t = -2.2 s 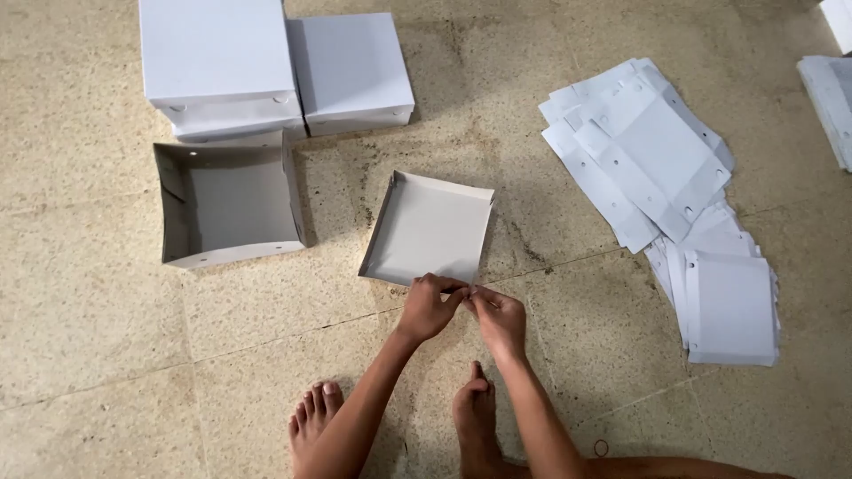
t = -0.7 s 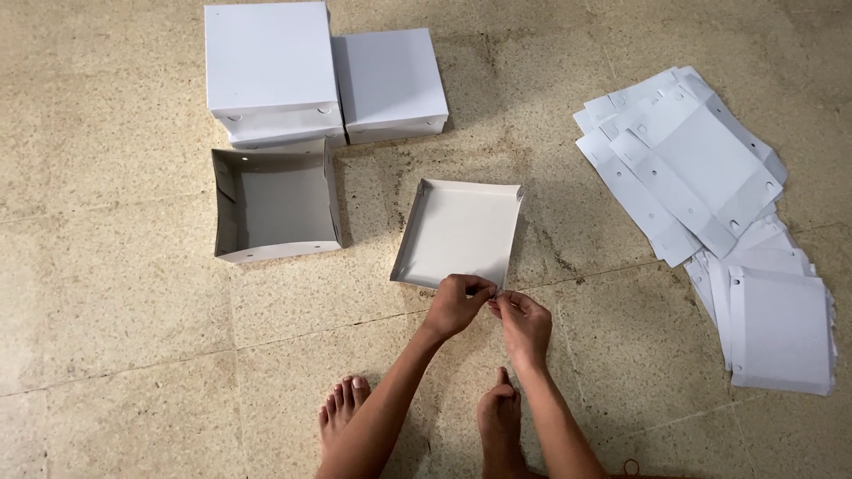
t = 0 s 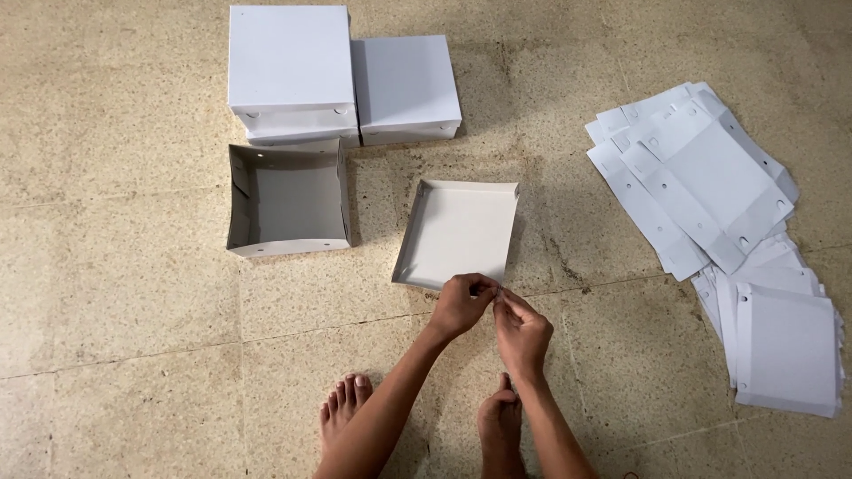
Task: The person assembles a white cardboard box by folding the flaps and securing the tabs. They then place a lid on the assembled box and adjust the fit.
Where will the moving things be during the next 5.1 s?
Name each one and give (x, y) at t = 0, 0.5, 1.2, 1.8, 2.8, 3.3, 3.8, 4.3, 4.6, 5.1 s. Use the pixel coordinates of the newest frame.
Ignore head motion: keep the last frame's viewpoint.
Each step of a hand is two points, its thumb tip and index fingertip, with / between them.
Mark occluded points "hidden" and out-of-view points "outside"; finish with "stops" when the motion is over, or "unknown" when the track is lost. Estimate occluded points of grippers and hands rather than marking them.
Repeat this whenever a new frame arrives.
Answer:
left hand: (495, 289)/(499, 285) (487, 287)/(495, 277) (482, 285)/(492, 273) (482, 287)/(483, 289) (414, 290)/(416, 276) (411, 283)/(409, 278) (411, 284)/(412, 278) (416, 275)/(405, 262) stops
right hand: (498, 304)/(498, 293) (495, 309)/(503, 286) (491, 302)/(493, 290) (481, 307)/(492, 292) (511, 273)/(526, 249) (496, 278)/(496, 270) (493, 284)/(495, 282) (493, 283)/(500, 272) stops

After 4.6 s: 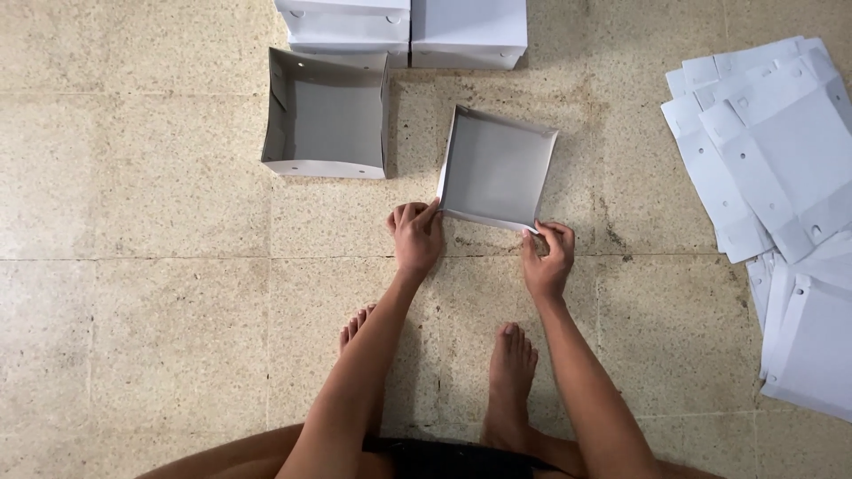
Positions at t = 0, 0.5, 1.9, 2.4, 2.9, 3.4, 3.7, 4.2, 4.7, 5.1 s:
shallow white cardboard lid: (497, 169) (497, 170) (496, 169) (499, 169) (498, 172) (499, 172) (498, 171) (497, 170) (482, 175) (474, 175)
left hand: (441, 216)/(438, 200) (445, 215)/(437, 202) (439, 215)/(439, 231) (441, 217)/(439, 205) (439, 214)/(439, 207) (444, 214)/(440, 210) (444, 215)/(439, 208) (444, 220)/(433, 199) (456, 236)/(468, 217) (459, 238)/(470, 222)
right hand: (524, 232)/(535, 222) (525, 233)/(535, 221) (525, 229)/(534, 226) (534, 232)/(539, 222) (535, 235)/(537, 224) (533, 236)/(539, 227) (531, 236)/(539, 225) (530, 234)/(538, 225) (516, 236)/(520, 230) (514, 237)/(518, 229)

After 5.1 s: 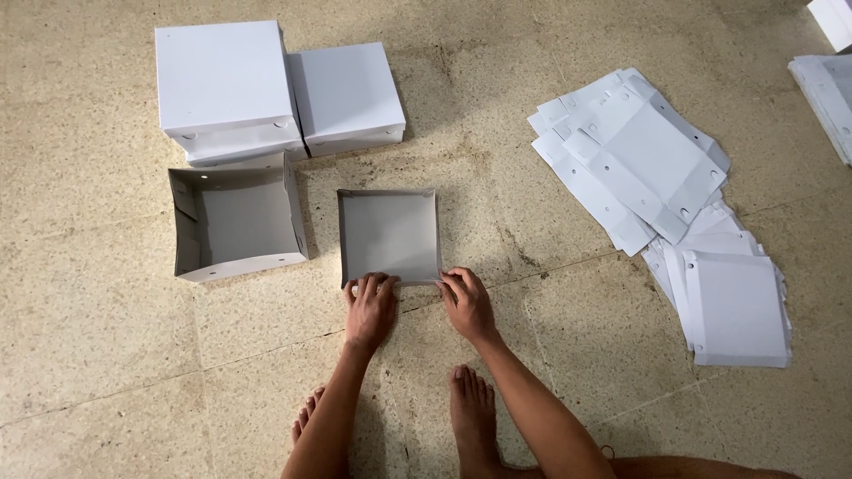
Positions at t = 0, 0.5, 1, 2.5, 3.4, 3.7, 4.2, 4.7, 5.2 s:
shallow white cardboard lid: (389, 238) (390, 239) (380, 206) (355, 231) (350, 245) stops
left hand: (391, 298)/(397, 281) (392, 297)/(397, 282) (421, 252)/(424, 238) (405, 241)/(409, 239) (402, 239)/(405, 237) (403, 238)/(407, 238) (399, 240)/(406, 240) (402, 240)/(402, 239) (398, 238)/(400, 235)
right hand: (438, 284)/(441, 276) (441, 284)/(442, 273) (429, 236)/(426, 221) (407, 242)/(410, 224) (412, 236)/(407, 231) (413, 235)/(408, 228) (406, 238)/(401, 233) (400, 245)/(403, 241) (397, 248)/(393, 235)

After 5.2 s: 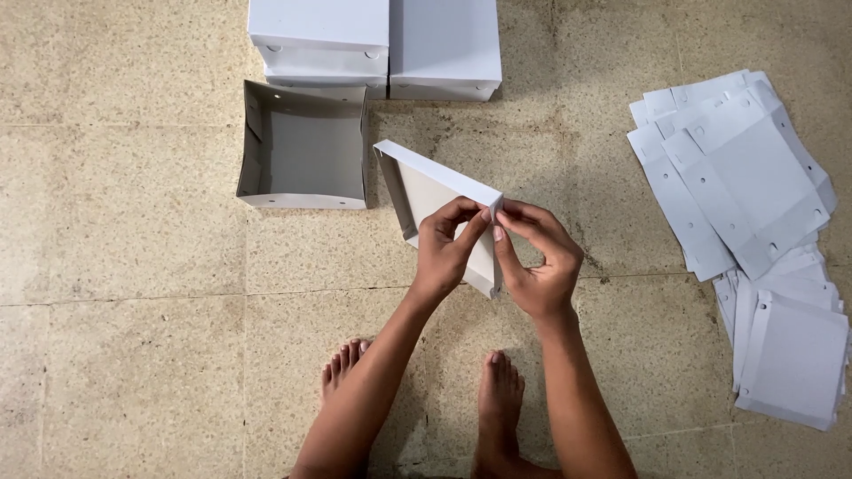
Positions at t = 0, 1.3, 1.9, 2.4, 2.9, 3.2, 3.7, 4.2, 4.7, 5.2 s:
shallow white cardboard lid: (438, 209) (458, 209) (459, 209) (459, 210) (460, 211) (460, 209) (467, 208) (468, 206) (465, 203) (513, 208)
left hand: (492, 213)/(494, 210) (427, 269)/(428, 248) (407, 260)/(407, 255) (412, 258)/(409, 259) (410, 254)/(407, 260) (413, 260)/(412, 259) (420, 258)/(419, 258) (418, 252)/(417, 255) (444, 277)/(476, 265) (460, 271)/(469, 254)
right hand: (497, 226)/(498, 212) (498, 267)/(500, 262) (501, 267)/(501, 263) (504, 269)/(504, 267) (507, 273)/(504, 272) (508, 273)/(506, 268) (514, 271)/(512, 262) (515, 274)/(513, 267) (499, 283)/(506, 259) (568, 259)/(604, 253)

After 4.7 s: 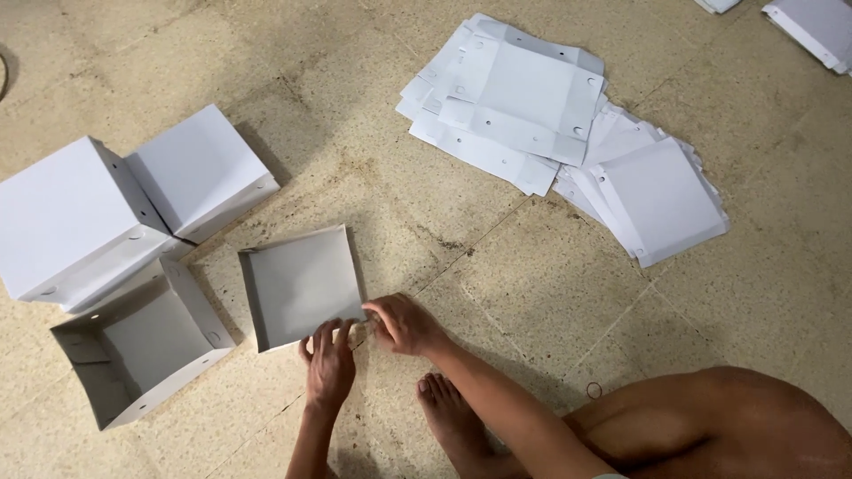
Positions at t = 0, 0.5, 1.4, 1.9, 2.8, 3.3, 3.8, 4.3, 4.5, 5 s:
shallow white cardboard lid: (302, 286) (342, 262) (309, 287) (310, 289) (303, 291) (297, 290) stops
left hand: (337, 352)/(354, 324) (348, 337)/(344, 318) (376, 322)/(363, 321) (374, 318)/(374, 311) (371, 302)/(367, 298) (361, 302)/(364, 297) (364, 301)/(366, 299) (363, 302)/(366, 299) (362, 301)/(365, 297) (356, 298)/(361, 295)
right hand: (376, 327)/(365, 305) (404, 272)/(431, 244) (366, 297)/(374, 295) (371, 301)/(376, 298) (370, 300)/(372, 299) (366, 302)/(367, 301) (361, 304)/(366, 301) (360, 304)/(362, 303) stops

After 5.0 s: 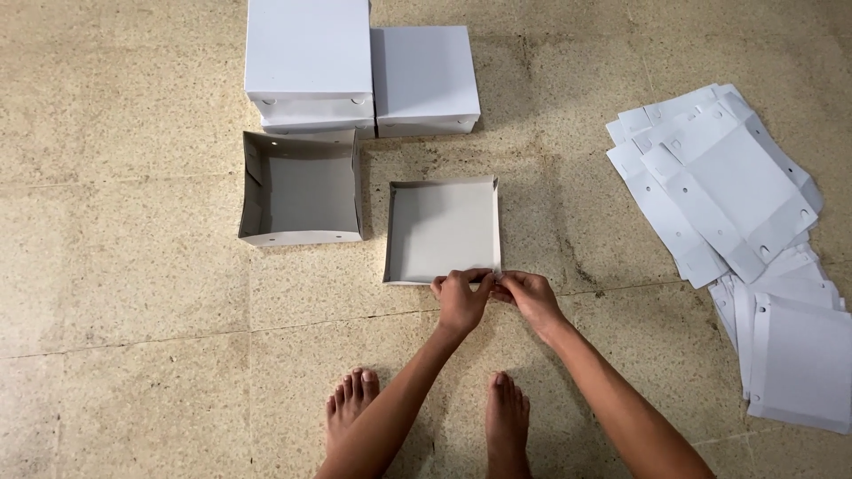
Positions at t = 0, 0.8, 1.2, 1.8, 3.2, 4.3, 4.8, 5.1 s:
left hand: (493, 274)/(494, 272) (488, 275)/(489, 274) (484, 276)/(491, 271) (496, 291)/(496, 292) (420, 286)/(415, 280) (424, 284)/(413, 267) stops
right hand: (498, 278)/(490, 279) (493, 284)/(489, 273) (494, 290)/(492, 273) (504, 306)/(503, 288) (499, 279)/(500, 268) (497, 283)/(504, 264) stops

